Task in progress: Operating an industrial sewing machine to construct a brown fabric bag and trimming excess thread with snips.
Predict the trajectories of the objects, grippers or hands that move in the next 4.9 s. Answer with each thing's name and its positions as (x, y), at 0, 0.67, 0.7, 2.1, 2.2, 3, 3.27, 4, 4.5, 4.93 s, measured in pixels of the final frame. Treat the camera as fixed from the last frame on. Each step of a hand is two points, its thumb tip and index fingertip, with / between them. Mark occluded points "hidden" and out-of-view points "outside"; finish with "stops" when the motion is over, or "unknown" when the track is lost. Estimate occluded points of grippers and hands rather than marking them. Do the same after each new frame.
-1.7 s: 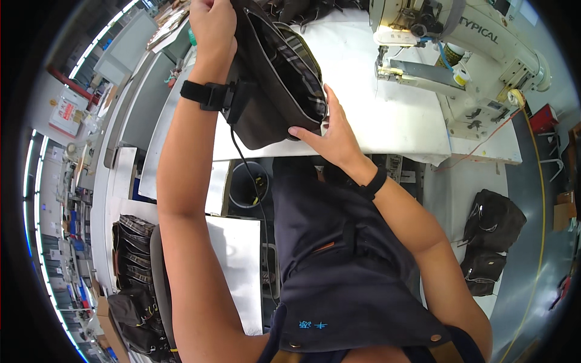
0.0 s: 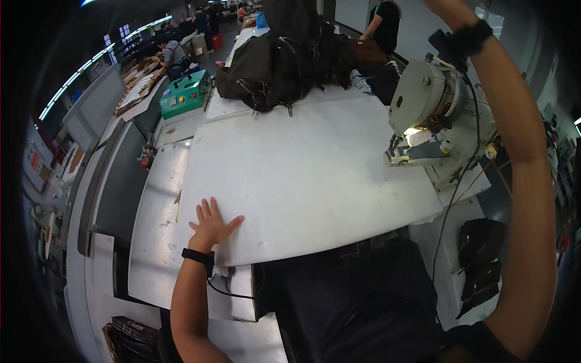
brown zippered fabric bag: (481, 283) (481, 283) (481, 283) (410, 193) (361, 208) (290, 191) (292, 190) (413, 270) (387, 262) (394, 263)
left hand: (243, 220)/(209, 200) (215, 219)/(199, 196) (214, 217)/(195, 195) (237, 211)/(204, 197) unknown
right hand: outside (457, 294)/(463, 285) (461, 293)/(467, 285) (463, 210)/(458, 188) (401, 230)/(395, 196) (376, 217)/(373, 208) (374, 217)/(372, 208) (430, 246)/(432, 233) (405, 277)/(406, 270) (406, 299)/(402, 280)

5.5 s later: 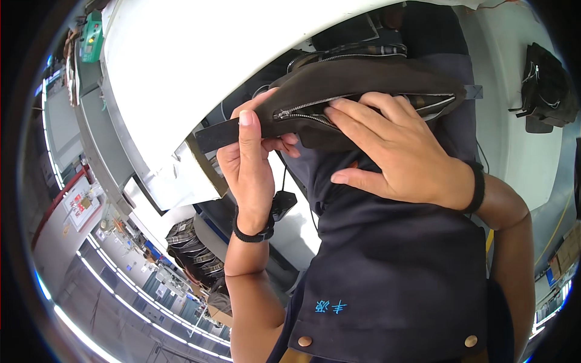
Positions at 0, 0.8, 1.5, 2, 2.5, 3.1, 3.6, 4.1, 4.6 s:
brown zippered fabric bag: (363, 100) (349, 109) (351, 113) (350, 119) (350, 118) (345, 120) (348, 117) (352, 115) (354, 112)
left hand: (243, 111)/(271, 92) (255, 112)/(279, 94) (254, 110)/(267, 92) (271, 126)/(265, 100) (294, 127)/(272, 104) (302, 119)/(277, 102) (299, 113)/(270, 97) (274, 108)/(267, 90) (279, 118)/(278, 94)
right hand: (342, 174)/(342, 107) (349, 70)/(331, 81) (297, 95)/(287, 109) (302, 108)/(291, 117) (304, 102)/(295, 115) (288, 116)/(286, 116) (291, 102)/(290, 107) (307, 84)/(293, 93) (310, 94)/(299, 107)

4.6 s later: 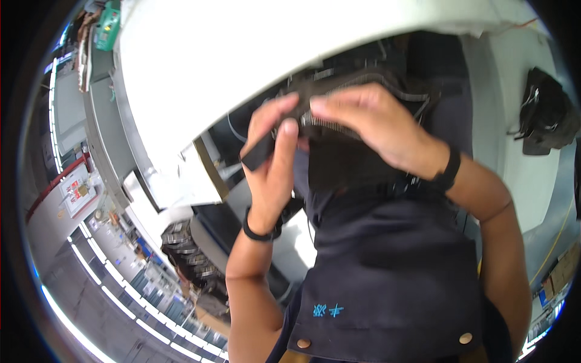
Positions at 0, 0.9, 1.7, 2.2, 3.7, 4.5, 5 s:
brown zippered fabric bag: (359, 129) (66, 213) (116, 86) (177, 42) outside outside outside

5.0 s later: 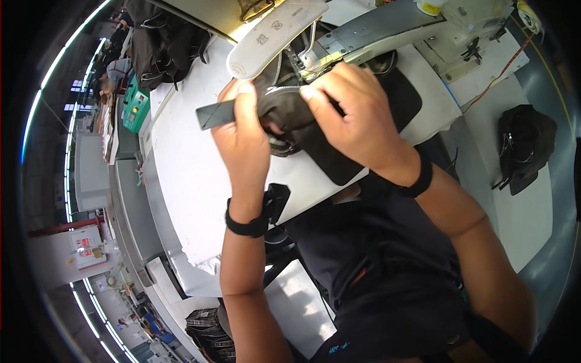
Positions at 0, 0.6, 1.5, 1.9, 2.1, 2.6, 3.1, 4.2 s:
brown zippered fabric bag: (336, 118) (348, 112) (357, 97) (356, 102) (358, 101) (359, 102) (360, 101) (352, 100)
left hand: (243, 89)/(257, 74) (273, 77)/(282, 60) (280, 68)/(281, 52) (286, 70)/(284, 48) (286, 68)/(284, 48) (286, 71)/(281, 52) (287, 72)/(281, 52) (283, 72)/(277, 55)
right hand: (311, 94)/(317, 94) (336, 77)/(342, 80) (344, 67)/(350, 70) (350, 72)/(354, 72) (339, 52)/(336, 47) (314, 57)/(316, 55) (319, 65)/(321, 60) (319, 53)/(319, 56)

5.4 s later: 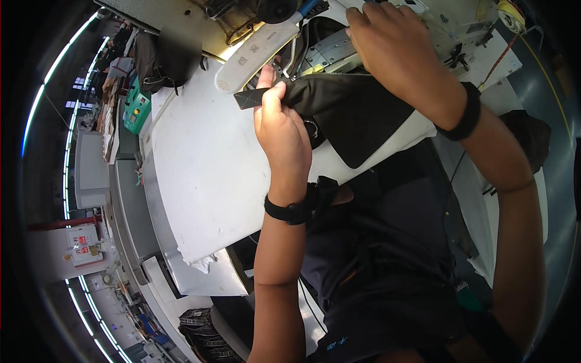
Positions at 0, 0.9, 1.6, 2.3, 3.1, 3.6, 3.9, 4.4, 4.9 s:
left hand: (274, 83)/(272, 62) (275, 80)/(274, 79) (280, 86)/(272, 81) (286, 87)/(276, 82) (294, 90)/(277, 83) (296, 89)/(276, 84) (292, 87)/(275, 81) stops
right hand: (355, 37)/(368, 32) (292, 63)/(300, 56) (295, 63)/(300, 55) (302, 63)/(302, 51) (301, 64)/(301, 50) (306, 78)/(299, 53) (304, 74)/(301, 52) (295, 64)/(296, 52) (293, 58)/(297, 50)

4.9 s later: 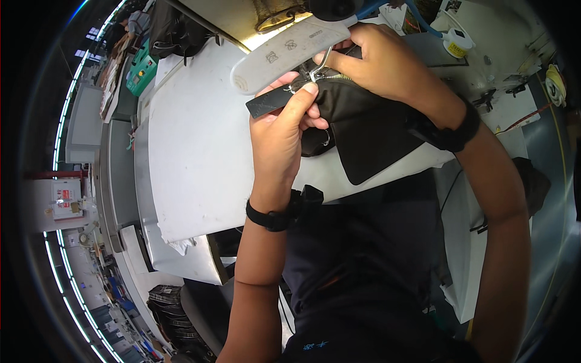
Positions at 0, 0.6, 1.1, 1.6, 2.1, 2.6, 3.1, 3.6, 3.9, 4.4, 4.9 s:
left hand: (310, 86)/(298, 78) (306, 86)/(294, 76) (310, 86)/(294, 76) (311, 87)/(292, 73) (308, 87)/(292, 72) (306, 85)/(291, 70) (302, 85)/(288, 67) (302, 84)/(291, 66) (302, 83)/(292, 64) (320, 77)/(300, 61) (319, 87)/(293, 61)

